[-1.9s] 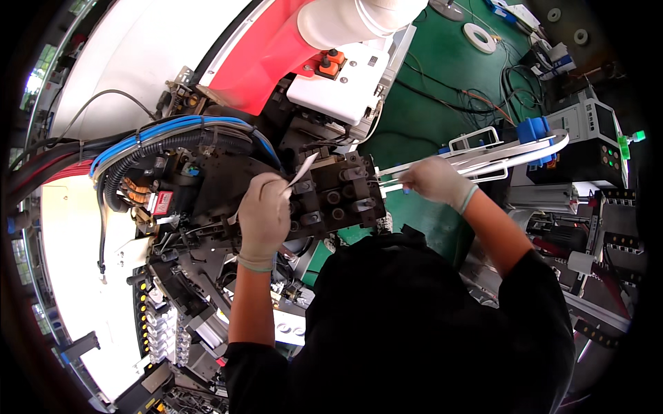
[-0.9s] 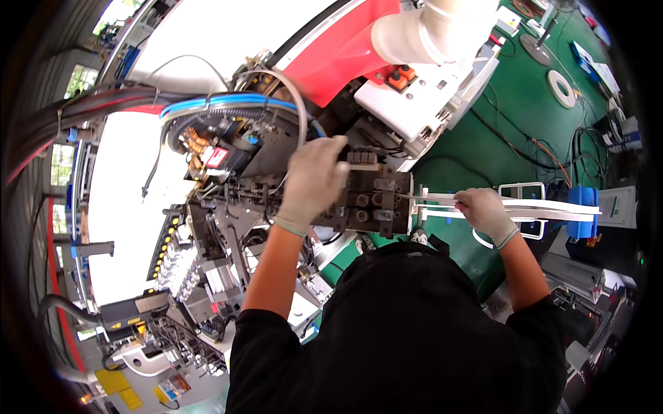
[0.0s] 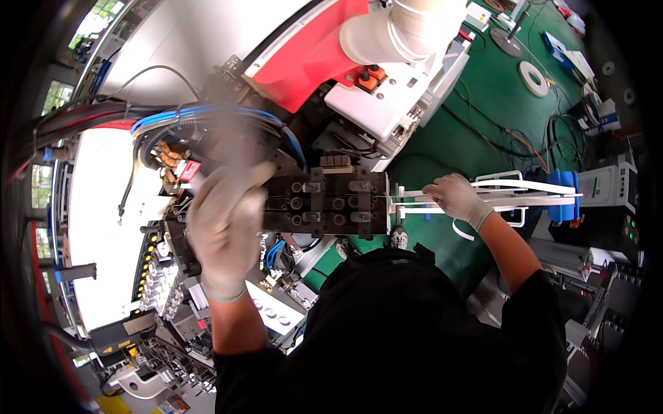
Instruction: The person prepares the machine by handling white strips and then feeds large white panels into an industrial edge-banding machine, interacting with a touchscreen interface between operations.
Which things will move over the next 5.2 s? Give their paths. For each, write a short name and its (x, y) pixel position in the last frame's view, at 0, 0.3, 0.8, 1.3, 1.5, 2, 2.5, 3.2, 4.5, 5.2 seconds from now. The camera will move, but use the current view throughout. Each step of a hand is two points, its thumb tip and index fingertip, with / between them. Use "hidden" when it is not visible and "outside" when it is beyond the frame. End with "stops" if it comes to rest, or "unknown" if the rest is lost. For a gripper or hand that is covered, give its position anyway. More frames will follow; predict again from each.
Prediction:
short edge-banding strip offcut: (233, 129) (191, 295) (267, 306) (296, 251) (304, 254) (287, 256) (305, 257) (351, 262) (407, 373) (401, 394)
long white edge-banding strip: (513, 185) (508, 179) (497, 195) (506, 192) (494, 194) (503, 193) (493, 191) (502, 174) stops
left hand: (258, 193)/(260, 172) (267, 273)/(269, 281) (321, 270)/(322, 262) (341, 251)/(345, 243) (346, 252)/(350, 244) (344, 242)/(343, 234) (332, 233)/(347, 235) (362, 303)/(364, 301) (395, 366)/(387, 361) (407, 376)/(413, 367)
right hand: (435, 196)/(430, 194) (415, 185)/(412, 185) (399, 198)/(403, 198) (434, 194)/(433, 192) (406, 204)/(404, 200) (426, 198)/(428, 196) (432, 203)/(430, 189) (350, 317)/(339, 298) (409, 391)/(416, 384) outside

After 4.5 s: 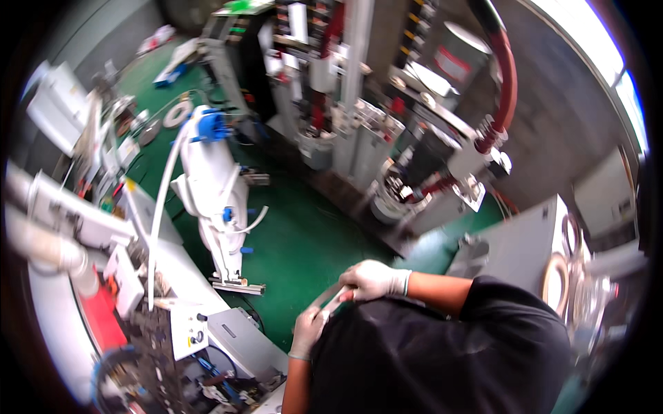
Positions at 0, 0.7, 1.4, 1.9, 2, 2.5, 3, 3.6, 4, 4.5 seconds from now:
short edge-banding strip offcut: (329, 298) (386, 295) (533, 242) (491, 174) (472, 176) (500, 146) (507, 99) (469, 57) (424, 27) (360, 7)
left hand: (323, 310)/(322, 316) (358, 289)/(355, 280) (539, 238)/(531, 245) (502, 169)/(494, 160) (478, 172)/(473, 168) (500, 140)/(501, 143) (507, 110)/(506, 109) (467, 65)/(466, 63) (426, 40)/(422, 45) (358, 12)/(358, 16)
right hand: (345, 298)/(346, 286) (412, 311)/(419, 316) (531, 267)/(535, 268) (548, 254)/(551, 250) (552, 253)/(552, 252) (555, 162)/(554, 166) (516, 93)/(507, 93) (468, 48)/(460, 50) (424, 11)/(420, 19) outside/(359, 2)

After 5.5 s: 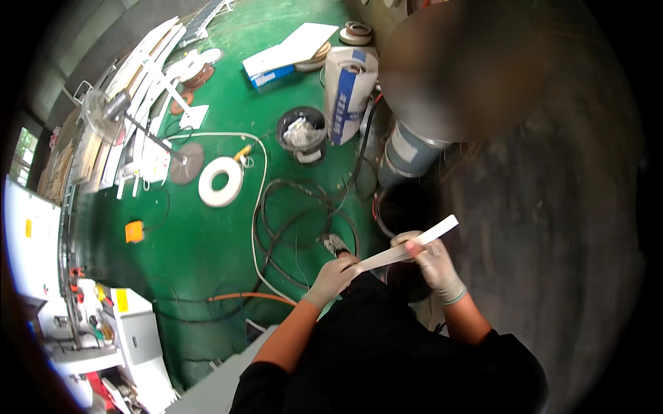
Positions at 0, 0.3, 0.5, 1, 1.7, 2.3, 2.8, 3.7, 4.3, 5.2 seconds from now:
short edge-banding strip offcut: (399, 249) (399, 38) (358, 41) hidden hidden hidden hidden hidden hidden hidden
left hand: (355, 266)/(353, 268) (229, 256)/(235, 257) (230, 304)/(235, 306) (202, 290)/(205, 295) (140, 239)/(146, 243) (124, 247)/(123, 246) (117, 221)/(121, 220) (108, 220)/(111, 218) (89, 218)/(92, 218) (89, 234)/(91, 234)
right hand: (412, 241)/(401, 238) (388, 35)/(398, 33) (359, 62)/(371, 60) (225, 206)/(231, 202) (138, 193)/(138, 195) (95, 180)/(94, 182) (42, 235)/(41, 244) (56, 216)/(56, 221) (94, 174)/(97, 173) (89, 176)/(92, 177)

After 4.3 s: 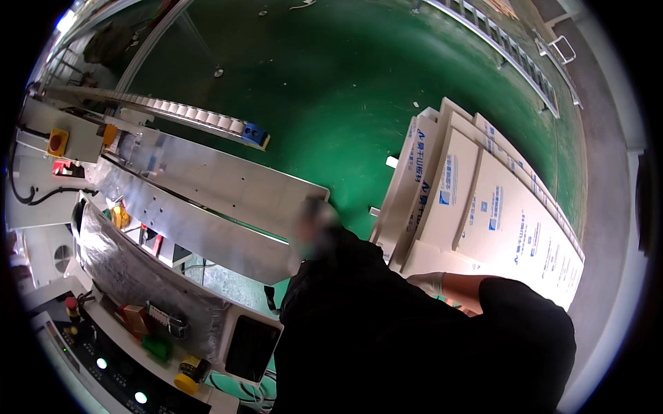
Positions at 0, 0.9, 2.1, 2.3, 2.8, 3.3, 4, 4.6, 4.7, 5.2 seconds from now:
large white panel with blue print: (528, 236) (528, 236) (528, 236) (528, 236) (528, 236) (528, 236) (528, 236) (528, 236) (528, 236) (561, 239)
left hand: (323, 207)/(322, 213) (287, 195)/(288, 200) (288, 189)/(290, 193) (289, 181)/(291, 185) (340, 176)/(343, 178) (373, 146)/(375, 147) (342, 92)/(353, 90) (421, 106)/(414, 102) (453, 123)/(445, 121) (482, 179)/(485, 172)
right hand: (395, 290)/(390, 298) (425, 221)/(417, 231) (335, 112)/(338, 115) (316, 110)/(319, 111) (258, 100)/(260, 101) (327, 145)/(323, 148) (336, 98)/(336, 99) (288, 111)/(280, 112) (304, 115)/(296, 119) (439, 236)/(438, 253)

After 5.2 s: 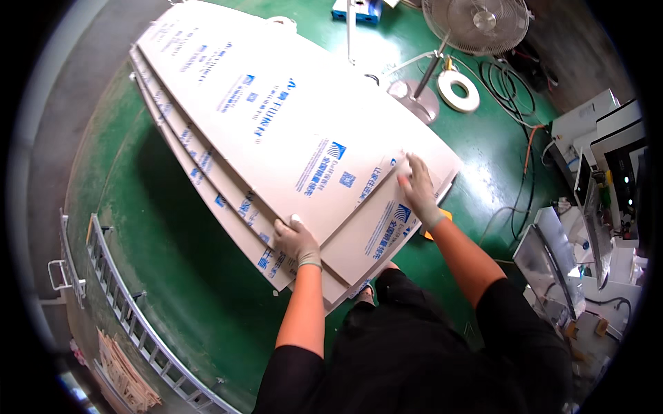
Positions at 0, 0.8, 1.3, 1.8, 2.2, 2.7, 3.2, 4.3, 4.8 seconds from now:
large white panel with blue print: (233, 88) (204, 99) (208, 71) stops
left hand: (292, 218)/(277, 222) (315, 241)/(298, 229) (239, 360)/(244, 357) (221, 295)/(224, 292) (158, 214)/(163, 215) (170, 95)/(171, 82) (169, 97)/(173, 85) (186, 102)/(188, 88) (241, 184)/(250, 155)
right hand: (401, 180)/(406, 163) (396, 156)/(401, 141) (288, 175)/(303, 154) (295, 178)/(312, 158) (239, 117)/(258, 102) (231, 89)/(247, 76) (230, 93)/(248, 79) (179, 297)/(179, 296) (189, 288)/(188, 286)

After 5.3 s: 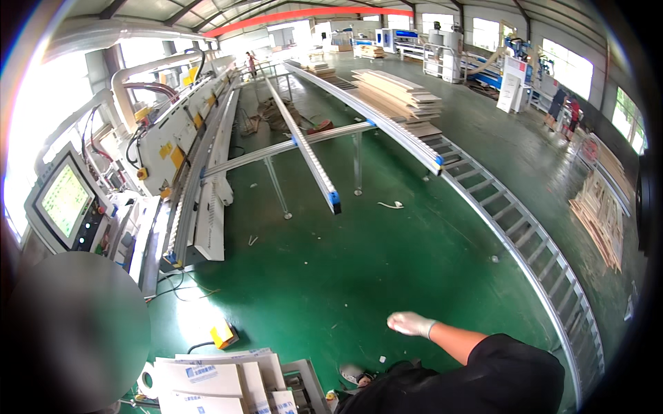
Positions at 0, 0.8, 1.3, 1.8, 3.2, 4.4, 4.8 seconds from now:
large white panel with blue print: (202, 406) (202, 406) (202, 406) outside outside (130, 355) (115, 346)
left hand: outside (268, 394)/outside (277, 373)/(274, 402) (275, 413)/outside (326, 361)/(325, 356) (252, 354)/(250, 343) (237, 356)/(237, 353)
right hand: (390, 322)/(392, 326) (342, 296)/(349, 300) (278, 254)/(281, 256) (189, 368)/(192, 370) (227, 336)/(239, 341) (173, 255)/(168, 253) (185, 254)/(187, 253)

